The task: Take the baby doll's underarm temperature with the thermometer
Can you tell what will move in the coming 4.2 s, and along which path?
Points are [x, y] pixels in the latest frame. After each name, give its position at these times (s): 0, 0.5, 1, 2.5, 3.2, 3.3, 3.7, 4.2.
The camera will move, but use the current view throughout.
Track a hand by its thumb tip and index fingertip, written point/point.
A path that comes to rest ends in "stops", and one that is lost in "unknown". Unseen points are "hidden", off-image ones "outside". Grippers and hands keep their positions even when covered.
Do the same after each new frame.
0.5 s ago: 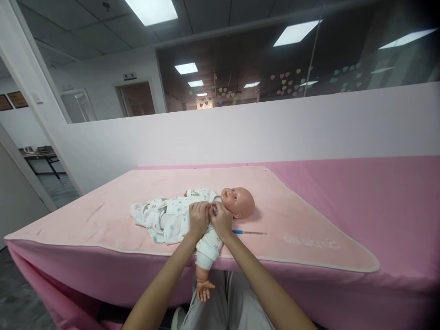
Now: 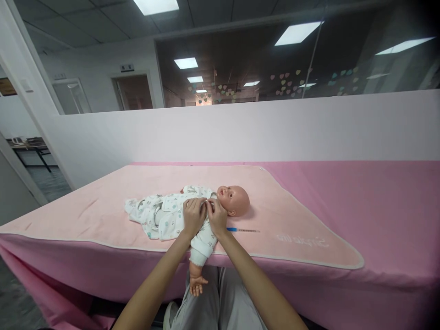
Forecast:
left hand: [204, 203]/[207, 200] [189, 203]/[193, 203] [190, 203]/[193, 202] [192, 204]/[196, 201] [176, 208]/[178, 207] [175, 208]/[178, 206] [182, 210]/[184, 207] [178, 209]/[179, 207]

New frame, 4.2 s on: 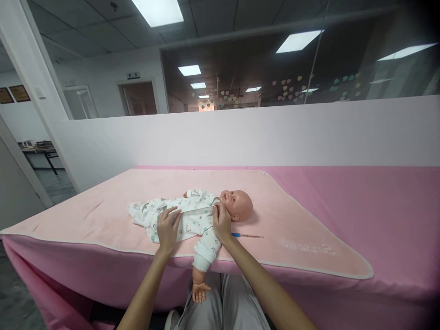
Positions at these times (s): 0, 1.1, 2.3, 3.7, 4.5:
glass thermometer with blue cap: [247, 236] [211, 197] hidden hidden hidden
left hand: [179, 213]/[181, 211] [199, 186]/[200, 191] [194, 199]/[195, 195] [197, 190]/[196, 197] [194, 190]/[194, 196]
right hand: [214, 206]/[212, 206] [217, 201]/[217, 204] [212, 201]/[210, 205] [243, 186]/[240, 189] [245, 185]/[237, 187]

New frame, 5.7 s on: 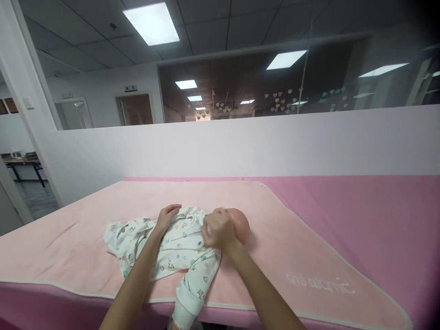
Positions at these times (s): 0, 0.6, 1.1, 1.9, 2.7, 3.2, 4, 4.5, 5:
glass thermometer with blue cap: hidden hidden hidden [232, 246] [246, 265] stops
white patterned baby onesie: [172, 245] [167, 248] [166, 249] [166, 248] [168, 249] [167, 249] stops
left hand: [180, 207]/[181, 205] [191, 218]/[192, 208] [188, 212]/[191, 208] [194, 227]/[198, 223] [199, 219]/[202, 220] [198, 226]/[203, 226] [196, 222]/[199, 223] [196, 229]/[200, 223] [194, 225]/[198, 225]
right hand: [206, 224]/[207, 228] [197, 225]/[190, 223] [200, 213]/[194, 214] [251, 242]/[250, 238] [203, 233]/[198, 233] [198, 232]/[192, 229] [198, 225]/[194, 220] stops

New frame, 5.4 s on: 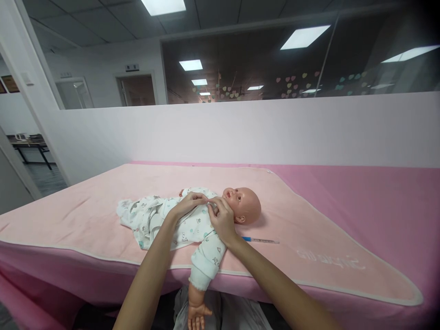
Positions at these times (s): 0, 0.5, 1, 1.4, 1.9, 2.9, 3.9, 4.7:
left hand: [208, 201]/[211, 204] [207, 201]/[211, 197] [207, 203]/[212, 198] [197, 206]/[201, 201] [195, 208]/[196, 208] [193, 202]/[196, 203] [195, 208]/[195, 200] [192, 206]/[196, 199]
right hand: [211, 204]/[207, 202] [209, 205]/[205, 200] [208, 207]/[206, 205] [214, 206]/[207, 199] [202, 207]/[196, 206] [197, 203]/[195, 203] [197, 203]/[196, 202] [192, 209]/[190, 205]

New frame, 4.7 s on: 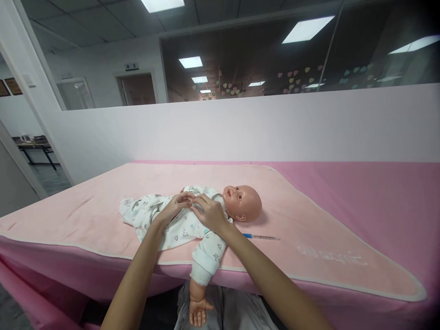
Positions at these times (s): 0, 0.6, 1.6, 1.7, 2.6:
left hand: [192, 204]/[197, 197] [182, 209]/[185, 200] [180, 215]/[182, 213] stops
right hand: [193, 207]/[191, 203] [190, 206]/[184, 205] [184, 209]/[186, 208] [184, 209]/[186, 209] [183, 211]/[185, 212]

